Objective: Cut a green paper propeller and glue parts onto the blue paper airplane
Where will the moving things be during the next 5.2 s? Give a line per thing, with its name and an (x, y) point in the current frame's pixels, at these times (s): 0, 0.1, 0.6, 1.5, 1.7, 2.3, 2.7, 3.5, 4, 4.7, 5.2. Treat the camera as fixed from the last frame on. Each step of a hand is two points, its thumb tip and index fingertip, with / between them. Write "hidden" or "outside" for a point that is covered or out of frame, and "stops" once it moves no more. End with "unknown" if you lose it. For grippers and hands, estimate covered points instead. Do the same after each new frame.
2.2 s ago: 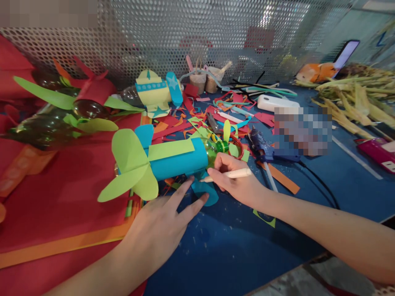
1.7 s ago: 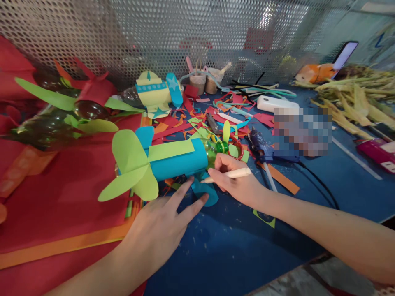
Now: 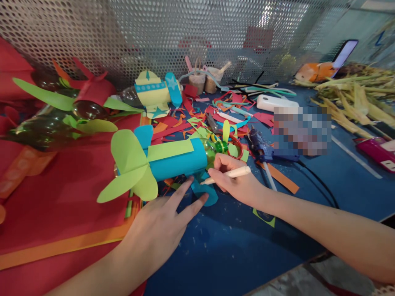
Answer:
right hand: (208, 171)/(220, 177) (208, 171)/(220, 178) (208, 172)/(221, 178) (208, 172)/(220, 177) (214, 165)/(227, 173) stops

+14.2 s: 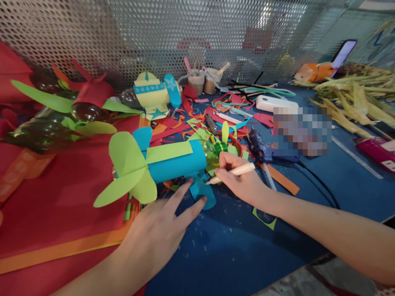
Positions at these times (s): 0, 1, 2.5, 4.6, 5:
white marker pen: (231, 173) (229, 173) (250, 152) (259, 157) (254, 158)
right hand: (216, 171)/(229, 175) (213, 169)/(225, 175) (248, 136)/(258, 150) (265, 135)/(269, 154) (255, 137)/(261, 157)

